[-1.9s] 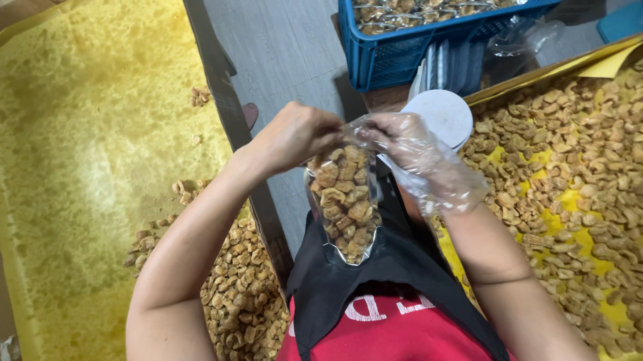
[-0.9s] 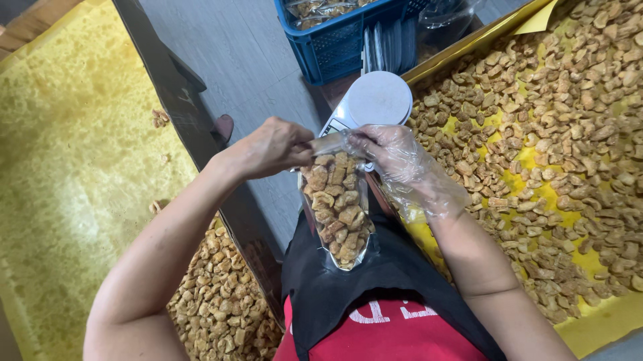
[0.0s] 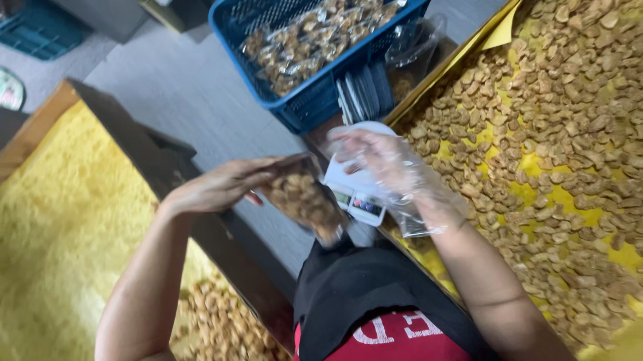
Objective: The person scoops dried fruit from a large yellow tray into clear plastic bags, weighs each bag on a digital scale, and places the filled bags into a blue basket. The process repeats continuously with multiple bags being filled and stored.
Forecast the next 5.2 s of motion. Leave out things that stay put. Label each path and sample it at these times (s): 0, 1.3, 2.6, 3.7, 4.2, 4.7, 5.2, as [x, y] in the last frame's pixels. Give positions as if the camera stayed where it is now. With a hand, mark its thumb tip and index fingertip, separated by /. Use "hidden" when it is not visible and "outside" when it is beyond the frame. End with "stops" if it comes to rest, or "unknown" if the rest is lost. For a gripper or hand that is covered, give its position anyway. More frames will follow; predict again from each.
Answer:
clear plastic pouch: [303, 199] [325, 81] hidden hidden hidden hidden hidden
clear plastic pouch: hidden hidden [324, 128] outside [216, 350] outside outside
left hand: [278, 175]/[295, 157] [341, 72]/[338, 85] [307, 148]/[312, 150] outside outside outside outside
right hand: [353, 147]/[333, 137] [397, 115]/[396, 120] [362, 133]/[355, 132] outside outside outside outside

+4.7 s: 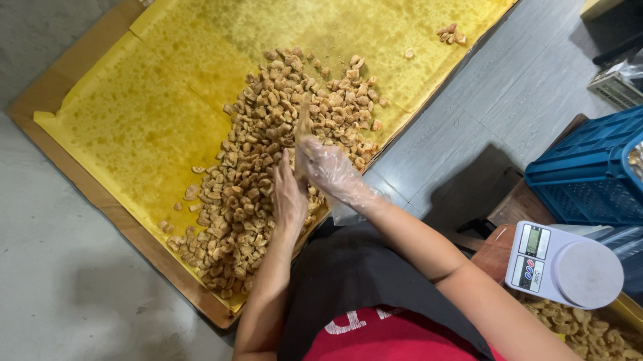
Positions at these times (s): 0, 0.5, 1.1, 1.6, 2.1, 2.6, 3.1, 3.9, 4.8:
clear plastic pouch: [303, 130] [321, 164] [324, 156] [329, 160] [328, 158] [333, 158] [335, 154] [324, 157] [339, 145]
left hand: [299, 176]/[285, 141] [276, 172]/[275, 163] [279, 159]/[275, 159] [281, 163]/[279, 153] [267, 163]/[278, 162] [269, 171]/[289, 158] [287, 170]/[288, 160] [275, 175]/[276, 157] [331, 176]/[331, 170]
right hand: [307, 151]/[303, 144] [365, 163]/[355, 154] [353, 156]/[347, 155] [363, 157]/[357, 153] [368, 154]/[362, 150] [374, 150]/[366, 148] [369, 150]/[362, 148] [364, 159]/[358, 154] [341, 143]/[336, 148]

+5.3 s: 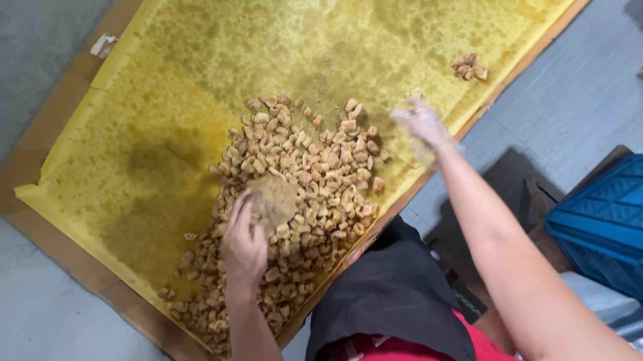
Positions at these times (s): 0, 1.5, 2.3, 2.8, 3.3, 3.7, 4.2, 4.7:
clear plastic pouch: [272, 202] [250, 225] [337, 171] [335, 174] [324, 181] [253, 233] [166, 245] [187, 218]
left hand: [254, 220]/[254, 187] [233, 254]/[226, 223] [349, 180]/[310, 155] [345, 189]/[310, 155] [322, 200]/[305, 170] [248, 266]/[233, 234] [164, 278]/[143, 260] [180, 250]/[161, 227]
right hand: [388, 115]/[405, 99] [316, 150]/[320, 170] [382, 109]/[344, 115] [366, 134]/[355, 106] [358, 99]/[340, 93] [234, 123]/[235, 108] [214, 183]/[214, 160] [239, 136]/[242, 129]

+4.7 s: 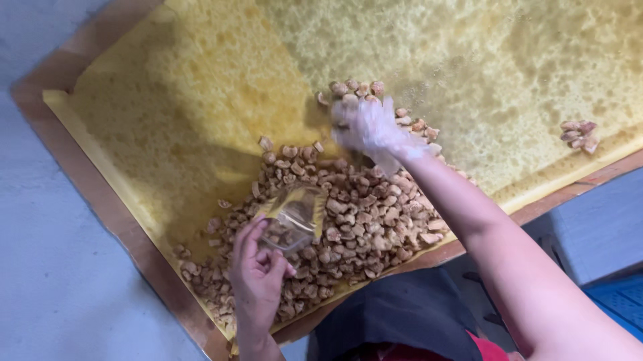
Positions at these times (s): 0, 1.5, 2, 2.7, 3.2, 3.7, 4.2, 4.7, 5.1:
clear plastic pouch: [292, 218] [344, 218] [371, 237] [434, 230] [437, 234] [411, 232] [378, 228] [362, 205] [390, 233]
handful of dried fruit: hidden [394, 168] [430, 189] [475, 232] [455, 249] hidden hidden hidden hidden
handful of dried fruit: hidden hidden hidden hidden hidden hidden hidden [395, 153] [450, 179]
left hand: [280, 251]/[263, 219] [330, 256]/[319, 209] [361, 262]/[355, 216] [437, 247]/[415, 200] [426, 250]/[422, 212] [401, 246]/[403, 207] [364, 243]/[364, 201] [351, 227]/[345, 189] [380, 252]/[376, 206]
right hand: [345, 132]/[344, 122] [406, 153]/[402, 155] [465, 164]/[422, 157] [539, 215]/[484, 191] [512, 218]/[515, 195] [491, 205]/[482, 176] [471, 123]/[477, 118] [388, 156]/[394, 151] [456, 177]/[447, 170]

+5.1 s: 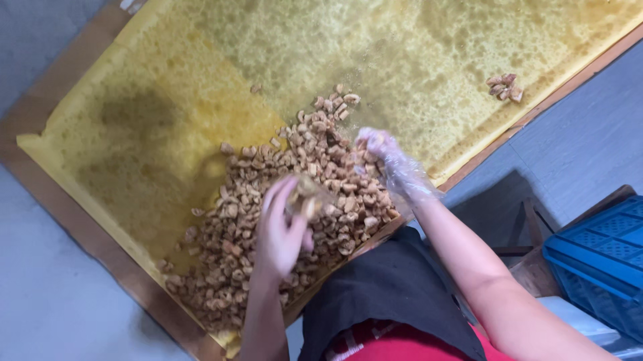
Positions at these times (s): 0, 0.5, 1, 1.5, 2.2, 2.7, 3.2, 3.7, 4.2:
clear plastic pouch: [309, 201] [332, 187] [326, 192] [311, 199] [292, 190] [277, 189] [312, 186] [387, 225] outside
handful of dried fruit: [366, 147] [335, 195] [365, 165] [336, 195] hidden hidden hidden hidden hidden
left hand: [301, 219]/[295, 178] [335, 214]/[320, 175] [317, 211]/[316, 181] [296, 218]/[298, 184] [267, 209]/[269, 174] [256, 201]/[254, 168] [293, 208]/[300, 174] [394, 257]/[419, 231] outside
right hand: [368, 144]/[364, 140] [348, 194]/[339, 170] [379, 172]/[372, 171] [346, 206]/[335, 202] [401, 140]/[400, 133] [342, 129]/[342, 130] [337, 182]/[336, 170] [495, 248]/[501, 240] outside

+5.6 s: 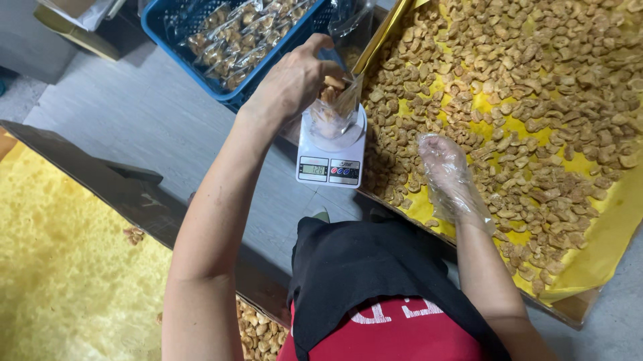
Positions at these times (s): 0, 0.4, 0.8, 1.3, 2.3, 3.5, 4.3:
clear plastic pouch: [336, 102] [333, 100] [326, 111] [326, 111] [368, 203] [362, 216] [357, 200]
left hand: [323, 77]/[345, 72] [330, 65]/[338, 62] [207, 272]/[200, 278] [274, 173]/[242, 137] [358, 147]/[358, 137] [360, 165]/[350, 157] [337, 151]/[329, 127]
right hand: [417, 148]/[419, 141] [415, 145]/[416, 139] [416, 136]/[415, 130] [396, 148]/[396, 144] [418, 156]/[393, 137] [435, 183]/[380, 150] [370, 139]/[361, 133]

